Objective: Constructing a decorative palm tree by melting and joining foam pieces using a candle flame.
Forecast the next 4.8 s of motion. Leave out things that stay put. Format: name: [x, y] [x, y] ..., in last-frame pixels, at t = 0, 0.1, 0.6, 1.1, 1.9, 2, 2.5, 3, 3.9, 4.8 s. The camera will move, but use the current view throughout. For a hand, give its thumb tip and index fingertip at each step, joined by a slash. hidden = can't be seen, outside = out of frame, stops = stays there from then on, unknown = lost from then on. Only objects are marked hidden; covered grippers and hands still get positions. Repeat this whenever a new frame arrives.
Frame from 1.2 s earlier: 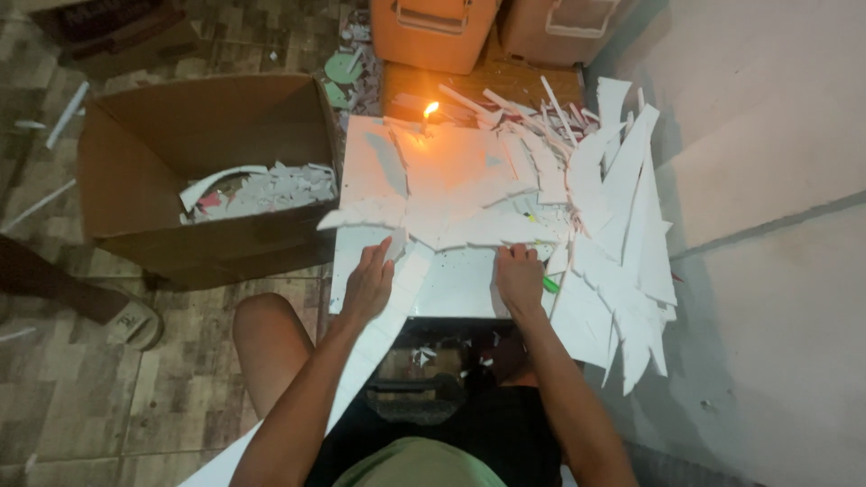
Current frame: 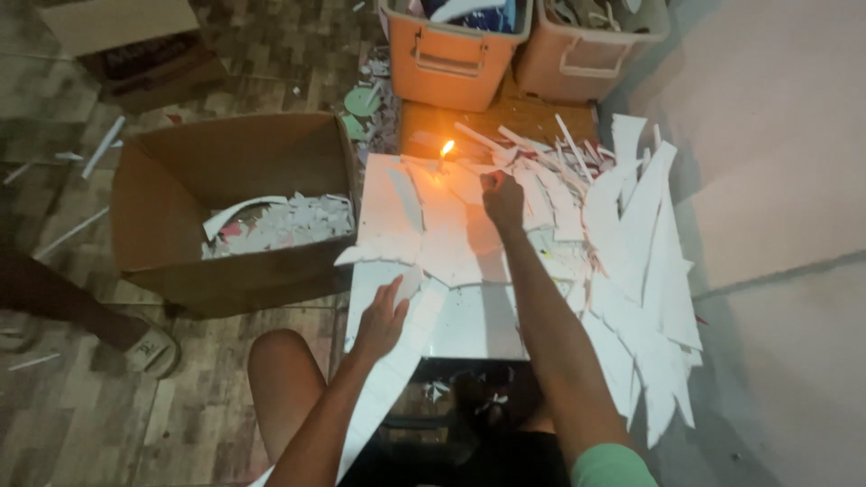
long white foam strip: [384, 379] [385, 379] [390, 377] [389, 379] [392, 379] [392, 379] [392, 379] [393, 382] [375, 399] [376, 401]
short thin glue stick: [475, 172] [467, 166] [464, 164] [463, 165] [464, 166] [464, 167] [464, 167] [462, 164] [476, 269] [465, 278]
left hand: [405, 303]/[401, 280] [405, 303]/[401, 280] [407, 303]/[404, 281] [406, 303]/[403, 281] [407, 303]/[404, 281] [407, 303]/[404, 281] [407, 303]/[404, 280] [408, 303]/[404, 280] [409, 296]/[410, 260] [420, 304]/[422, 265]
right hand: [484, 176]/[487, 185] [478, 169]/[479, 180] [471, 167]/[473, 173] [472, 168]/[474, 173] [474, 166]/[470, 179] [473, 166]/[471, 177] [469, 168]/[472, 173] [467, 172]/[470, 169] [489, 266]/[489, 279] [478, 271]/[479, 274]

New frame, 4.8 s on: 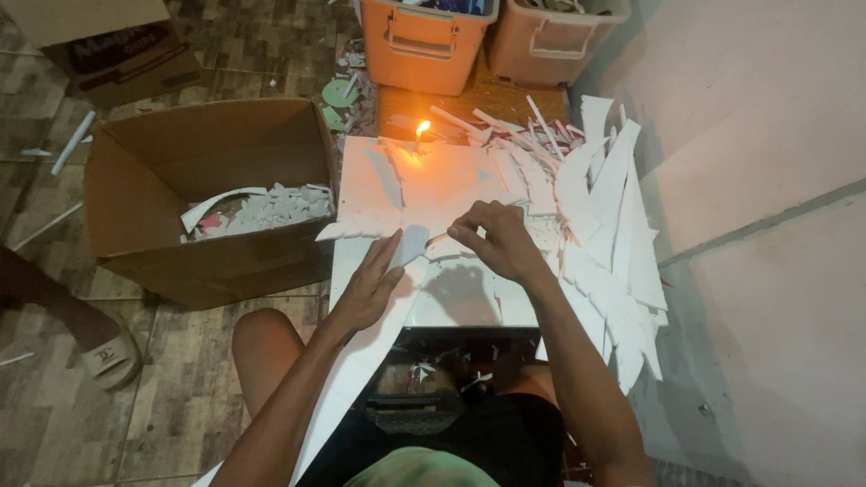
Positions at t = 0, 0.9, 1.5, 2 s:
short thin glue stick: [440, 238] [462, 222] [448, 243] [449, 244]
left hand: [398, 266]/[399, 230] [401, 282]/[413, 246] [389, 267]/[414, 241] [375, 254]/[410, 235]
right hand: [452, 230]/[454, 235] [471, 227]/[472, 222] [462, 234]/[468, 250] [462, 232]/[480, 269]

